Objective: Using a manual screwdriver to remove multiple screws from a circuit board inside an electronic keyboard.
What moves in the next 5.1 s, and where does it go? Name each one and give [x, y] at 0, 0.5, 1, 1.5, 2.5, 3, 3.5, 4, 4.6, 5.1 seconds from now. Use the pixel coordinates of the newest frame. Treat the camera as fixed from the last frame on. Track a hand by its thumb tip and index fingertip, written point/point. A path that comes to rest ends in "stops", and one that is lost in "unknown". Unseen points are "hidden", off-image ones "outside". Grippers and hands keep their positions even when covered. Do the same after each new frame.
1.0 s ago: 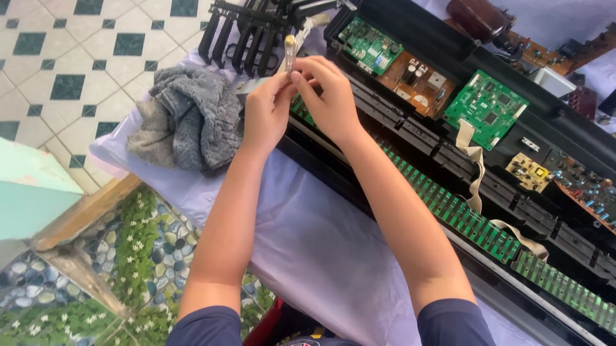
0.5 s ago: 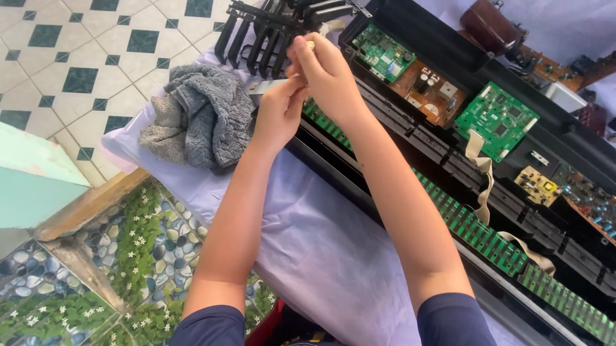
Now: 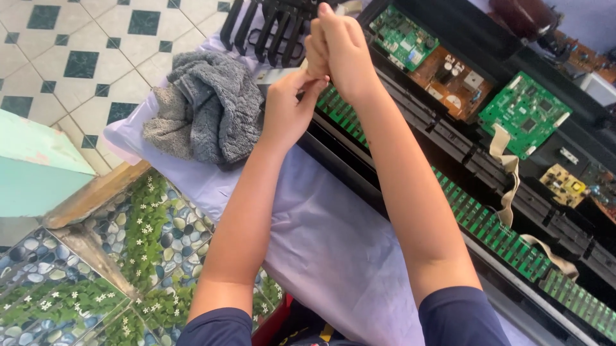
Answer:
clear-handled screwdriver with yellow cap: [326, 48] [324, 59] [322, 70] hidden hidden [320, 70] [319, 71] [318, 73] hidden hidden
left hand: [323, 80]/[328, 81] [315, 86]/[323, 84] [321, 81]/[325, 77] [310, 90]/[300, 99] [309, 94]/[312, 99] [322, 79]/[326, 79] [309, 89]/[308, 95] [323, 77]/[326, 78] [315, 85]/[319, 90] [324, 83]/[321, 89]
right hand: [320, 10]/[334, 55] [307, 2]/[314, 53] [315, 17]/[325, 46] [309, 25]/[299, 37] [317, 5]/[323, 47] outside/[334, 33] [318, 14]/[300, 42] outside/[320, 48] [315, 15]/[325, 55] [286, 15]/[321, 61]

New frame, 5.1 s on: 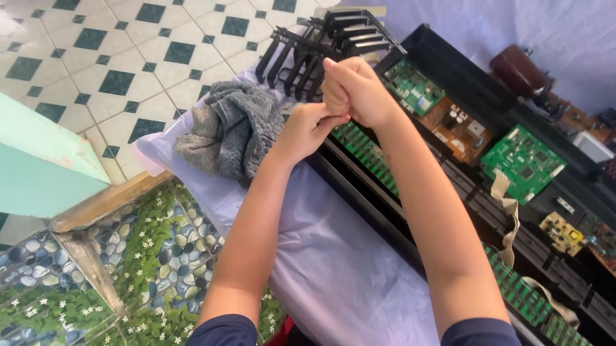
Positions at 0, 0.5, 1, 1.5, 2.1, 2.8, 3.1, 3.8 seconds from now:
clear-handled screwdriver with yellow cap: hidden [341, 84] hidden hidden hidden [343, 80] [351, 81] [375, 83]
left hand: [346, 118]/[342, 123] [332, 118]/[321, 127] [343, 117]/[345, 122] [336, 119]/[342, 118] [326, 120]/[325, 126] [338, 118]/[342, 116] [339, 122]/[330, 123] [320, 132]/[323, 136]
right hand: [324, 62]/[348, 100] [327, 71]/[336, 90] [322, 72]/[360, 89] [337, 51]/[335, 84] [339, 61]/[335, 86] [332, 73]/[329, 59] [324, 61]/[320, 88] [349, 62]/[354, 97]

